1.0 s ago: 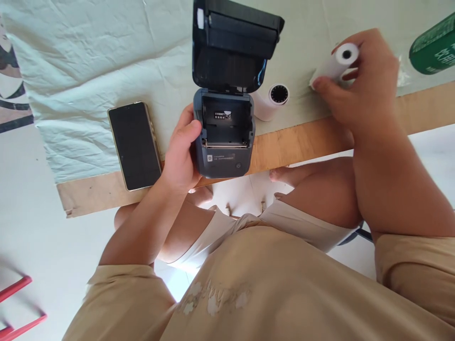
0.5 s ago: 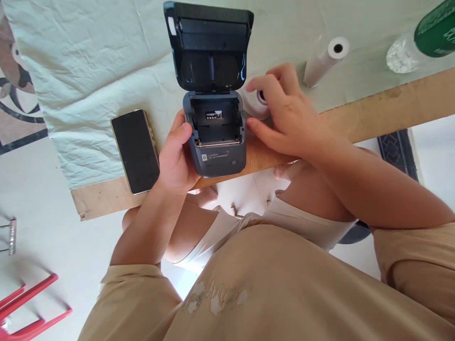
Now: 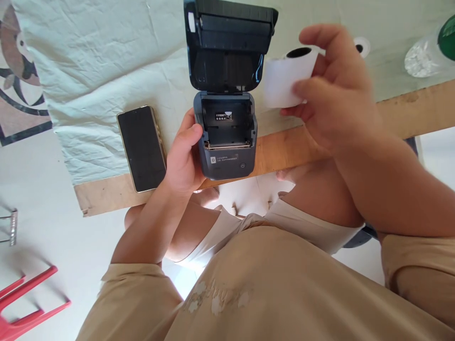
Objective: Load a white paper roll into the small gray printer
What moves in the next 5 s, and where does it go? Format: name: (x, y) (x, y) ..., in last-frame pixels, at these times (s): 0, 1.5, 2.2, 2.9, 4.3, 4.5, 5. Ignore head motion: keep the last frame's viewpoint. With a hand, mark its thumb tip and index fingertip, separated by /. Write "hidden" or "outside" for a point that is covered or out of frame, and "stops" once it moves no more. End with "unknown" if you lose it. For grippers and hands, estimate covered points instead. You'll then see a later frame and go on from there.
small gray label printer: (226, 131) (223, 130) (225, 126) (225, 129) (226, 137) (227, 135) (236, 134)
white paper roll with wide black core: (291, 79) (256, 126) (228, 135) (232, 157) (225, 165) (227, 165) (241, 142)
left hand: (191, 118)/(211, 112) (191, 113)/(213, 112) (208, 136)/(214, 115) (224, 150)/(207, 105) (189, 106)/(210, 121) (190, 100)/(218, 107) (217, 131)/(220, 100)
right hand: (280, 95)/(287, 47) (237, 137)/(242, 120) (226, 163)/(235, 162) (243, 138)/(233, 125) (233, 154)/(223, 98) (234, 156)/(230, 97) (254, 120)/(252, 121)

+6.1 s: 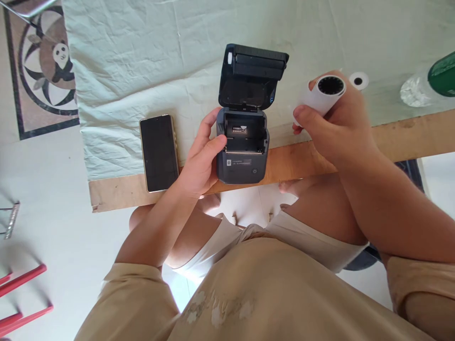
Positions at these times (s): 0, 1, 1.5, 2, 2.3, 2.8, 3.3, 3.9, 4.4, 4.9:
white paper roll with wide black core: (320, 100) (296, 110) stops
white paper roll with narrow core: (355, 82) (342, 88) (372, 76) (258, 125) (244, 133) (245, 151) (246, 163) (242, 178) stops
left hand: (221, 128)/(225, 111) (220, 132)/(225, 112) (220, 137)/(226, 111) (224, 140)/(221, 111) (228, 137)/(224, 113) (237, 166)/(223, 109) (239, 185)/(224, 104) (230, 163)/(235, 127) (236, 156)/(235, 125) (240, 149)/(237, 126)
right hand: (288, 111)/(303, 105) (328, 106)/(335, 62) (348, 96)/(374, 31) (263, 134)/(258, 128) (263, 129)/(259, 139) (261, 158)/(253, 141) (263, 145)/(258, 142) (250, 165)/(248, 122) (249, 163)/(249, 120) unknown

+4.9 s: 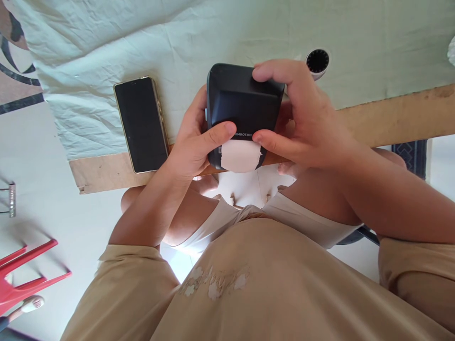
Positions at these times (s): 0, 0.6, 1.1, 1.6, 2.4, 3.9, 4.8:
white paper roll with wide black core: (315, 65) (315, 65) (315, 65) (315, 65) (315, 65) hidden (246, 117)
white paper roll with narrow core: (240, 155) (247, 150) (242, 153) (249, 123) outside hidden (386, 25)
left hand: (236, 120)/(233, 93) (204, 85)/(234, 101) (199, 84)/(225, 101) (225, 99)/(237, 76) (218, 97)/(225, 77) (223, 95)/(228, 76) (214, 104)/(225, 78)

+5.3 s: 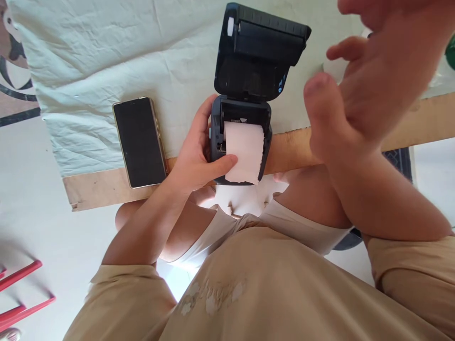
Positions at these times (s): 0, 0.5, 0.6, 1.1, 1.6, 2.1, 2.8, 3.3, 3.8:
small gray label printer: (240, 131) (241, 133) (240, 135) (238, 137) (239, 136) (236, 129) (234, 123) (239, 127) (230, 125)
white paper roll with wide black core: (244, 145) (242, 160) (242, 165) (239, 171) (240, 170) (238, 160) (234, 149) (241, 139) hidden
left hand: (235, 163)/(219, 96) (230, 154)/(222, 106) (233, 155)/(222, 102) (227, 136)/(227, 112) (232, 138)/(230, 107) (204, 110)/(219, 94) (202, 106)/(222, 107) (221, 113)/(234, 115) (209, 108)/(224, 113)

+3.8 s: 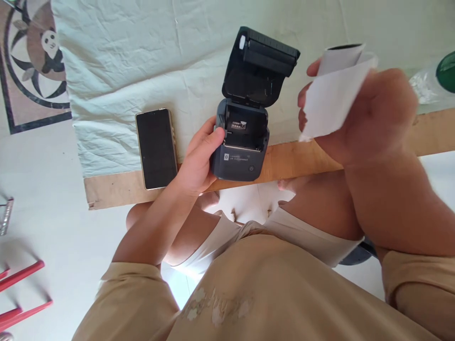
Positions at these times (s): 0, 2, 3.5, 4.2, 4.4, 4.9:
white paper roll with narrow core: hidden (335, 86) (250, 124) (244, 147) (241, 146) (244, 149)
left hand: (224, 119)/(236, 123) (226, 119)/(237, 125) (221, 127)/(231, 122) (228, 135)/(234, 128) (236, 153)/(233, 126) (239, 159)/(229, 109)

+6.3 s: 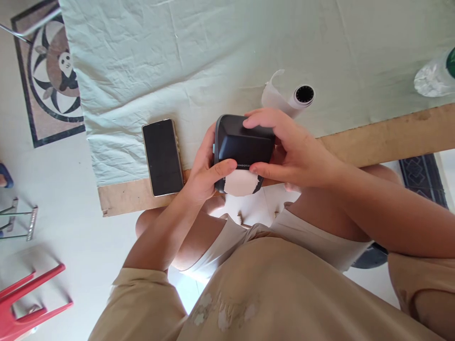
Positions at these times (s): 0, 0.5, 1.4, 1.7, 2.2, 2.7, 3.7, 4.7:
small gray label printer: (243, 152) (243, 151) (247, 143) (249, 147) (252, 150) (246, 145) (243, 143) (243, 143)
white paper roll with wide black core: (296, 100) (296, 100) (296, 100) (296, 100) (296, 100) (296, 100) (290, 101) (307, 110)
white paper roll with narrow core: (241, 182) (241, 179) (248, 151) (252, 153) (256, 156) (285, 133) (358, 76) (358, 76)
left hand: (232, 160)/(233, 128) (204, 133)/(230, 132) (221, 133)/(238, 129) (228, 143)/(243, 133) (230, 155)/(245, 126) (224, 133)/(236, 130) (223, 132)/(232, 129) (220, 129)/(233, 128)
right hand: (252, 164)/(236, 132) (254, 160)/(245, 130) (292, 118)/(295, 121) (270, 139)/(268, 141) (265, 156)/(255, 142) unknown

